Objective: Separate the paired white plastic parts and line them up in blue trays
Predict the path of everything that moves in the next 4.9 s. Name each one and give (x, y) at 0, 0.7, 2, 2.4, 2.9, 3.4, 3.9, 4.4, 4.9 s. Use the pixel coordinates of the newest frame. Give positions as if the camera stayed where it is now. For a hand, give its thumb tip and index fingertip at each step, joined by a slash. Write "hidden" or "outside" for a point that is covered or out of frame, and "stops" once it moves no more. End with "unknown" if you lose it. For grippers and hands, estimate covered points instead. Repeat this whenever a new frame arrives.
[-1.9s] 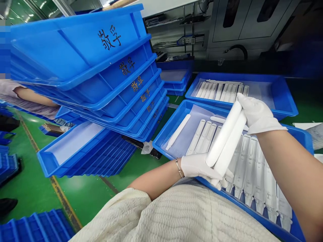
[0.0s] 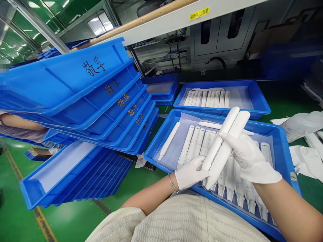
long white plastic part: (220, 140) (222, 140) (220, 144) (213, 136) (220, 150) (214, 140) (212, 140) (208, 139) (181, 135)
long white plastic part: (228, 149) (227, 145) (224, 146) (217, 138) (225, 154) (221, 144) (218, 143) (213, 146) (183, 139)
left hand: (212, 177)/(210, 164) (213, 176)/(210, 169) (224, 183)/(221, 175) (215, 170)/(209, 168) (207, 186)/(203, 179) (195, 159)/(195, 150) (192, 152)/(190, 148) (197, 167)/(197, 157) (177, 154)/(176, 144)
right hand: (220, 132)/(221, 134) (222, 132)/(225, 138) (220, 132)/(219, 139) (197, 154)/(199, 162) (243, 111)/(234, 125) (228, 135)/(226, 133) (230, 133)/(226, 129) (225, 120)/(222, 123) (188, 116)/(193, 122)

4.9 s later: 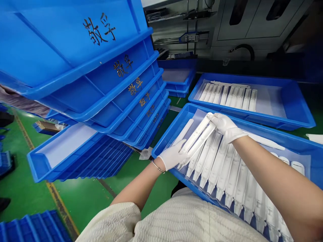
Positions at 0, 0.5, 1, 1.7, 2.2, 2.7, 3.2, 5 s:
long white plastic part: (195, 136) (187, 143) stops
long white plastic part: (199, 142) (190, 147) (194, 146) stops
long white plastic part: (182, 133) (182, 133) (181, 134) (180, 131) (177, 129) (234, 146) hidden (251, 168)
long white plastic part: (255, 138) (255, 138) (259, 137) (264, 136) outside hidden hidden (295, 201)
left hand: (188, 156)/(187, 143) (180, 155)/(185, 148) (178, 147)/(179, 142) (176, 141)/(177, 130) (175, 136)/(175, 127) (234, 162)/(230, 142) unknown
right hand: (207, 114)/(211, 122) (196, 122)/(199, 122) unknown

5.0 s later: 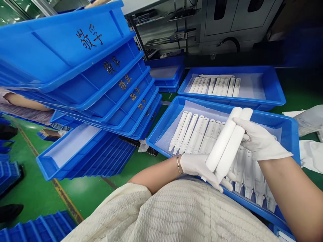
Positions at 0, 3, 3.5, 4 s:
long white plastic part: (223, 139) (228, 129) (226, 123) (223, 122)
long white plastic part: (234, 145) (244, 131) (241, 126) (235, 130)
left hand: (216, 196)/(236, 185) (217, 142)/(219, 161) (217, 139)/(220, 153) (213, 139)/(216, 154)
right hand: (233, 119)/(249, 134) (227, 131)/(231, 139) (220, 136)/(222, 143) (216, 138)/(219, 146)

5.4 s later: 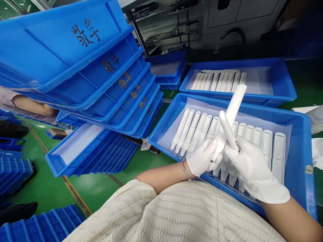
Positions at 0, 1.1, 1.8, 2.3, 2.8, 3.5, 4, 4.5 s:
long white plastic part: (230, 119) (226, 117) (226, 117) (226, 119) (230, 124) (243, 124) (244, 133) (242, 130)
long white plastic part: (231, 139) (238, 141) (237, 144) (237, 143) (243, 140) (250, 142) (253, 143) (252, 140)
left hand: (218, 138)/(218, 154) (218, 138)/(222, 160) (217, 139)/(220, 150) (219, 140)/(227, 148) (237, 156)/(231, 158) (238, 168)/(226, 163) (240, 184)/(235, 176) (245, 181)/(244, 175)
right hand: (223, 145)/(228, 152) (222, 142)/(228, 151) (224, 146)/(231, 159) (226, 149)/(232, 162) (230, 136)/(231, 146) (253, 124)/(248, 132) (246, 127)/(247, 131) unknown

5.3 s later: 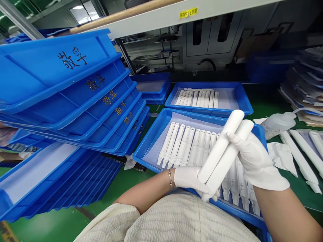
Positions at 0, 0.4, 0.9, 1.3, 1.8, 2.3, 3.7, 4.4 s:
long white plastic part: (221, 147) (219, 148) (214, 138) (216, 140) (220, 145) (225, 141) (222, 142) (216, 144)
long white plastic part: (229, 158) (228, 159) (226, 156) (223, 153) (224, 153) (230, 146) (227, 145) (220, 148)
left hand: (212, 198)/(219, 196) (205, 202)/(217, 200) (215, 174)/(214, 165) (215, 171)/(216, 164) (219, 175)/(213, 177) (220, 175)/(218, 166) (224, 183)/(218, 157) (211, 181)/(203, 176)
right hand: (225, 132)/(225, 130) (265, 108)/(242, 117) (228, 129)/(222, 129) (228, 129)/(226, 134) (222, 132)/(222, 136) (226, 134)/(222, 135) (222, 134)/(219, 137) (213, 132)/(215, 138)

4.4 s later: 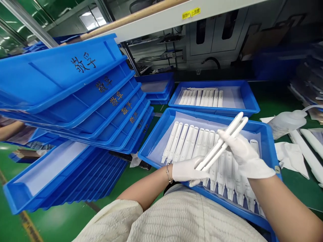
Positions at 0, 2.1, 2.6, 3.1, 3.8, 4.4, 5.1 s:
long white plastic part: (220, 143) (162, 133) (163, 136) (164, 139) stops
long white plastic part: (224, 147) (164, 137) (171, 132) (181, 123) (193, 125) (200, 125) (200, 125)
left hand: (214, 179)/(207, 175) (162, 142)/(160, 144) unknown
right hand: (217, 131)/(219, 137) (237, 127)/(230, 128) unknown

